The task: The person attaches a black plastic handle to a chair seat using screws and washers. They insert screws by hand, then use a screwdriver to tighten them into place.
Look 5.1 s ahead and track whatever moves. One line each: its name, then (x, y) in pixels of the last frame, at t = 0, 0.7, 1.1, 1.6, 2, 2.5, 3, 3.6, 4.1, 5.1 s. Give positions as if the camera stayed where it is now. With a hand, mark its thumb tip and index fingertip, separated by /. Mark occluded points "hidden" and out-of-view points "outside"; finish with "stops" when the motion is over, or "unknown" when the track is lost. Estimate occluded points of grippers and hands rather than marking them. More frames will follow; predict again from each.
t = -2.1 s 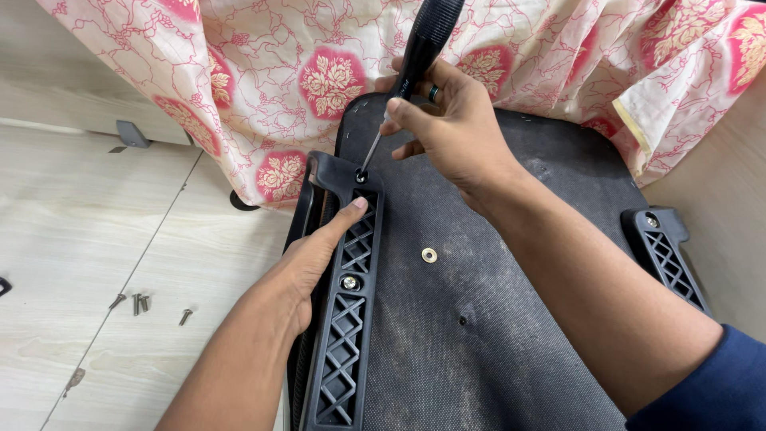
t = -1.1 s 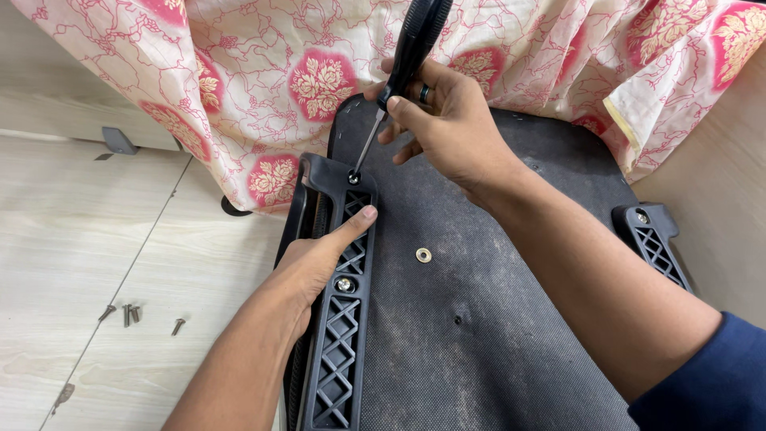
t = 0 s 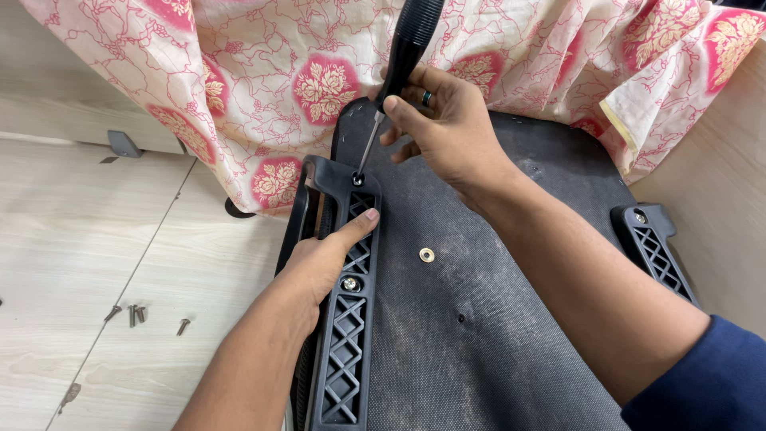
left hand: (375, 214)/(359, 254) (372, 212)/(361, 253) (372, 210)/(359, 253) (374, 211)/(359, 254) (375, 211)/(357, 254) (374, 213)/(360, 254) (373, 211)/(361, 255) (372, 212)/(355, 253) (372, 212)/(342, 254) (375, 214)/(354, 254)
right hand: (385, 98)/(380, 88) (382, 107)/(394, 100) (382, 100)/(389, 97) (387, 100)/(379, 74) (392, 99)/(390, 90) (394, 100)/(388, 89) (392, 98)/(388, 86) (374, 106)/(382, 99) (384, 106)/(391, 96) (390, 113)/(390, 98)

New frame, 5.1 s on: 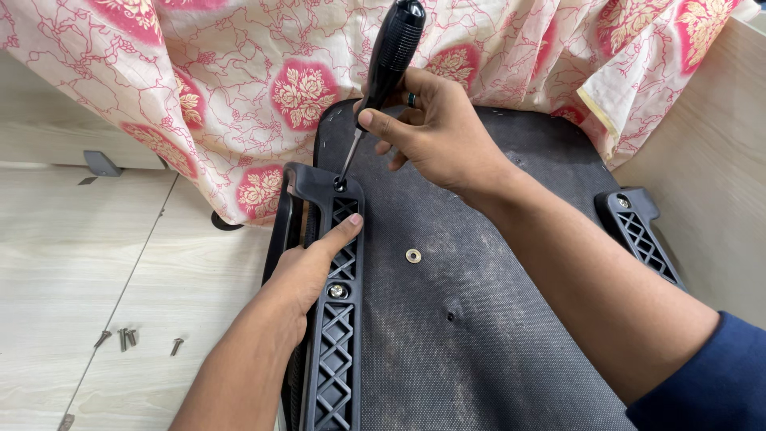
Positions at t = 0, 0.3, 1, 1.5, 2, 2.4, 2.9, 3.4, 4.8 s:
left hand: (360, 220)/(343, 261) (359, 220)/(344, 262) (360, 221)/(342, 262) (357, 220)/(347, 261) (358, 220)/(338, 262) (358, 220)/(347, 261) (359, 215)/(336, 250) (358, 212)/(341, 243) (346, 191)/(352, 217)
right hand: (367, 120)/(367, 104) (375, 113)/(371, 99) (357, 117)/(360, 103) (350, 119)/(365, 111) (352, 118)/(357, 110) (357, 117)/(356, 99) (346, 132)/(354, 120) (367, 110)/(359, 83) (385, 109)/(372, 68)

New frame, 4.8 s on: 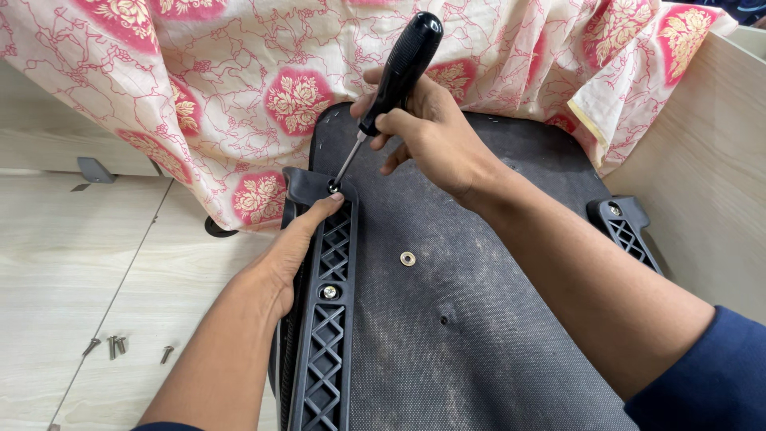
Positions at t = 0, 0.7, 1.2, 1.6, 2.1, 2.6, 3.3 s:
black-handled screwdriver: (384, 99) (375, 98) (377, 94) (377, 93) (385, 100) (372, 92) (366, 94)
right hand: (380, 117)/(367, 77) (359, 119)/(371, 96) (361, 111)/(370, 93) (357, 115)/(363, 105) (355, 113)/(364, 109) (362, 109)/(354, 94) (346, 115)/(360, 99)

